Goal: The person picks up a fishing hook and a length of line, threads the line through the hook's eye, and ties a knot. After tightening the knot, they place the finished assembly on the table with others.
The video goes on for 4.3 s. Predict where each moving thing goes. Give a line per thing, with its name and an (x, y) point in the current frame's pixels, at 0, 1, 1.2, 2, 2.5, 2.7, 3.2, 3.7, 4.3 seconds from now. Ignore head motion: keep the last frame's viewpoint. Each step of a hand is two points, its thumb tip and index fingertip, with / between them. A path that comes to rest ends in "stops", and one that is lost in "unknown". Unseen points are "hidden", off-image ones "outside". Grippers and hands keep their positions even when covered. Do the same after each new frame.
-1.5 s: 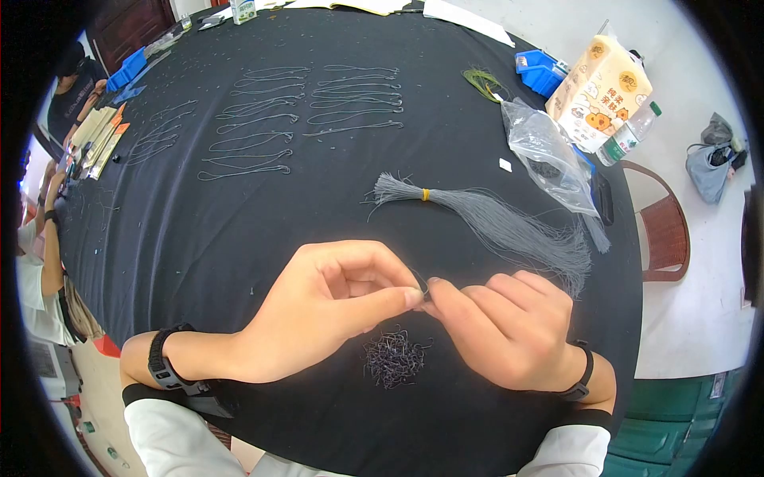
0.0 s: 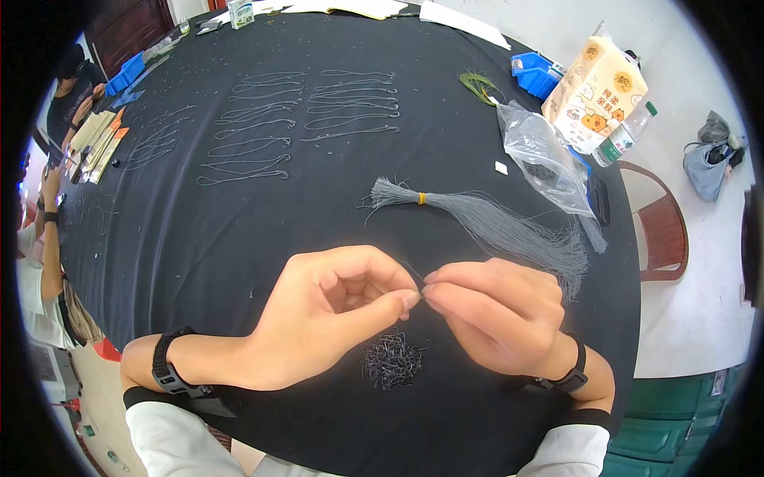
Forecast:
strand of gray fishing line: (414, 273) (422, 285) (415, 271) (429, 289) (430, 269) (430, 267) (430, 316) (429, 313) (429, 302)
small dark fishing hook: (421, 295) (424, 299) (424, 299) (434, 316) (433, 317) (432, 314) (431, 321) (429, 318) (427, 316)
left hand: (407, 301)/(413, 294) (409, 309)/(413, 300) (409, 306)/(414, 296) (408, 328)/(414, 314) (409, 323)/(420, 308) (410, 321)/(420, 307) (403, 327)/(421, 315) (402, 322)/(421, 309) (407, 323)/(416, 309)
right hand: (445, 303)/(442, 289) (436, 306)/(438, 290) (432, 307)/(436, 288) (452, 312)/(445, 303) (448, 318)/(447, 305) (445, 313)/(451, 304) (443, 319)/(438, 315) stops

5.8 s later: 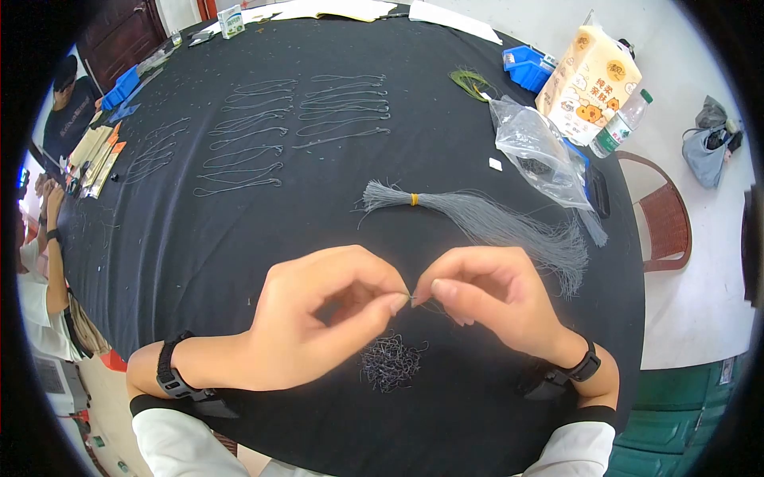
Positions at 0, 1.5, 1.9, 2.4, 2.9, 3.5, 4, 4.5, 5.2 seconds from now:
strand of gray fishing line: (425, 304) (412, 296) (413, 293) (405, 286) (405, 269) (391, 263) (385, 308) (423, 320) (419, 311)
small dark fishing hook: (408, 297) (414, 311) (414, 307) (397, 278) (388, 264) (388, 260) (401, 271) (414, 300) (407, 290)
left hand: (389, 307)/(394, 293) (391, 310)/(405, 303) (385, 310)/(399, 301) (372, 288)/(377, 276) (365, 267)/(371, 259) (363, 265)/(371, 258) (385, 268)/(393, 272) (401, 303)/(406, 302) (394, 299)/(401, 288)
right hand: (436, 292)/(418, 299) (425, 310)/(419, 306) (432, 304)/(422, 301) (412, 318)/(391, 319) (421, 306)/(386, 317) (510, 227)/(403, 242) (392, 316)/(361, 289) (386, 342)/(378, 341) (402, 309)/(382, 298)

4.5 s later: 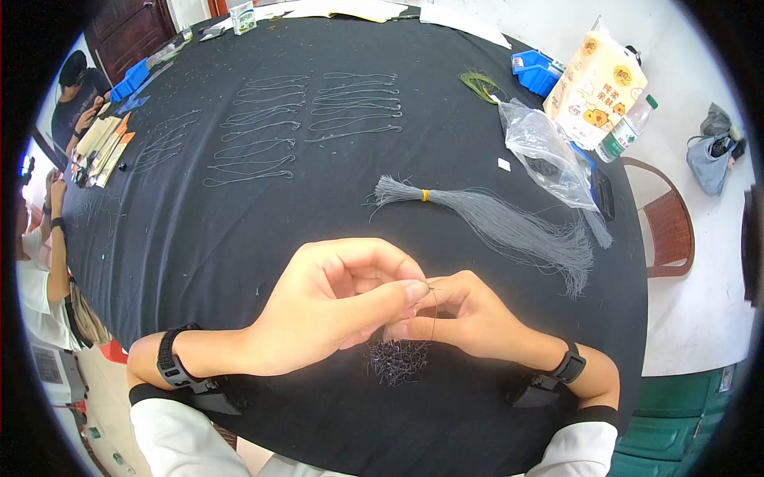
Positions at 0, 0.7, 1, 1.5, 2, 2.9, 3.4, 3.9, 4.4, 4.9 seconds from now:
strand of gray fishing line: (434, 310) (431, 300) (416, 279) (433, 279) (437, 279) (431, 310) (424, 310) (431, 292) (441, 295) (441, 320)
small dark fishing hook: (427, 287) (421, 278) (417, 267) (416, 274) (418, 280) (429, 314) (427, 311) (421, 289) (436, 316) (432, 316)
left hand: (416, 290)/(420, 290) (408, 287)/(415, 276) (387, 279)/(395, 265) (394, 281)/(400, 268) (395, 285)/(398, 270) (406, 316)/(415, 304) (401, 310)/(413, 297) (397, 298)/(403, 283) (409, 317)/(419, 304) (393, 309)/(413, 303)
right hand: (396, 332)/(387, 332) (413, 299)/(394, 288) (433, 289)/(407, 283) (430, 312)/(431, 304) (440, 308)/(440, 292) (438, 296)/(437, 282) (429, 317)/(422, 305) (436, 336)/(423, 311) (461, 285)/(460, 273) (438, 299)/(433, 290)

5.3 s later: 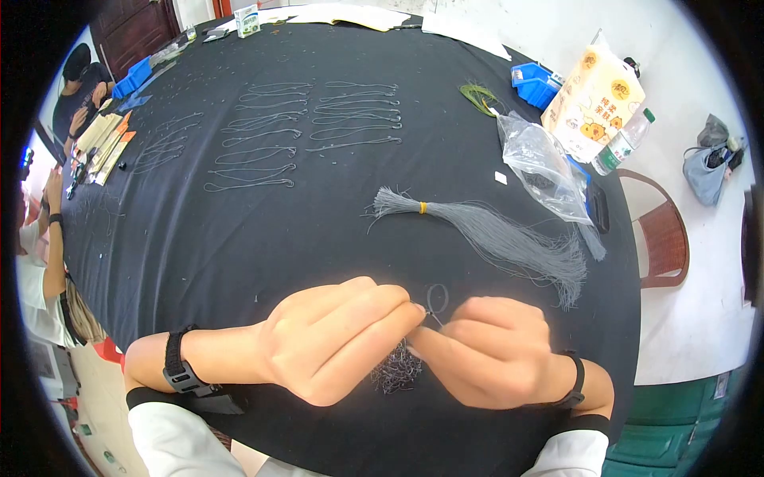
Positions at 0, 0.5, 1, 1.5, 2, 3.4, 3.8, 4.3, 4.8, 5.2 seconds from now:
strand of gray fishing line: (436, 299) (439, 304) (416, 301) (440, 320) (426, 325) (427, 301) (441, 322) (432, 323) (431, 328) (452, 343)
small dark fishing hook: (426, 312) (436, 337) (431, 326) (427, 316) (431, 335) (429, 317) (436, 341) (426, 319) (430, 337) (432, 332)
left hand: (389, 311)/(405, 303) (406, 336)/(414, 326) (393, 323)/(409, 313) (394, 317)/(408, 307) (400, 329)/(414, 324) (386, 313)/(409, 303) (392, 346)/(413, 328) (389, 325)/(401, 306) (397, 333)/(410, 328) (403, 319)/(418, 314)
right hand: (432, 351)/(423, 336) (454, 302)/(453, 289) (424, 329)/(417, 318) (442, 366)/(427, 345) (431, 326)/(425, 317) (422, 339)/(420, 327) (454, 314)/(457, 296) (426, 351)/(421, 341) (439, 313)/(433, 301) (409, 322)/(393, 319)

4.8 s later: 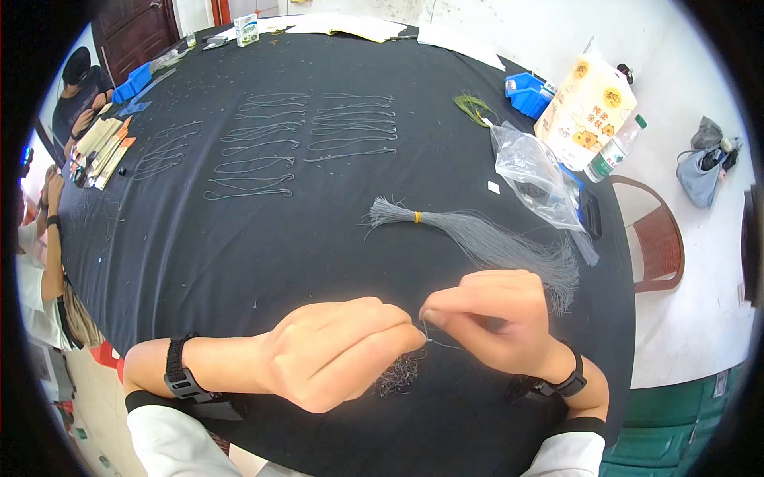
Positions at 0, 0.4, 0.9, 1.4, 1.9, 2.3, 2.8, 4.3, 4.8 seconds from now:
strand of gray fishing line: (426, 332) (447, 346) (439, 323) (425, 294) (418, 310) (418, 313) (397, 322) (475, 258) (482, 262)
small dark fishing hook: (426, 340) (428, 335) (423, 313) (433, 296) (422, 300) (414, 304) (406, 307) (394, 280) (393, 278)
left hand: (395, 336)/(407, 330) (400, 322)/(414, 317) (400, 309)/(410, 306) (403, 302)/(413, 278) (405, 319)/(415, 300) (408, 325)/(408, 313) (395, 307)/(395, 301) (380, 286)/(388, 275) (376, 283)/(385, 277)
right hand: (434, 317)/(428, 305) (405, 327)/(390, 324) (446, 293)/(429, 288) (449, 302)/(433, 304) (428, 314)/(415, 310) (426, 315)/(416, 315) (430, 301)/(421, 301) (621, 222)/(613, 214) (618, 230)/(609, 226)

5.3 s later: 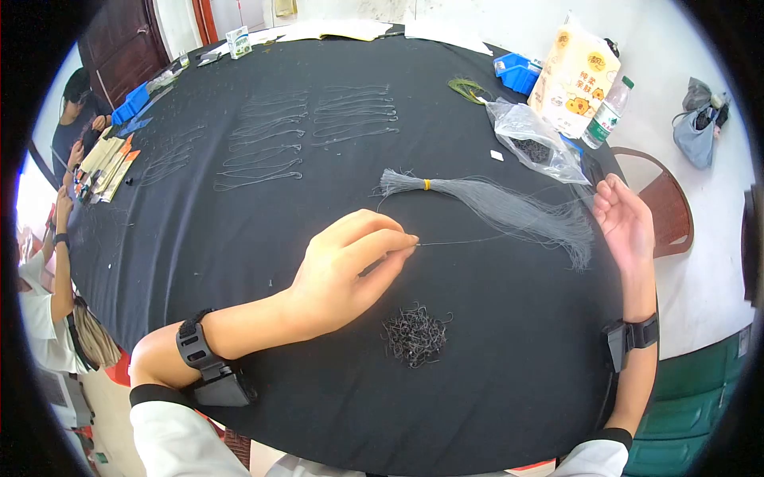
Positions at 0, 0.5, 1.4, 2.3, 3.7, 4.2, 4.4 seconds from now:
strand of gray fishing line: (507, 236) (501, 228) (465, 244) (434, 239) stops
left hand: (399, 251)/(410, 242) (391, 248)/(398, 246) (378, 258)/(384, 232) (396, 271)/(396, 265) (392, 285)/(389, 277) (400, 288)/(398, 281) (402, 282)/(401, 279)
right hand: (619, 182)/(609, 181) (620, 188)/(620, 200) (494, 249)/(488, 201) (440, 275)/(441, 277) (439, 271)/(437, 276) stops

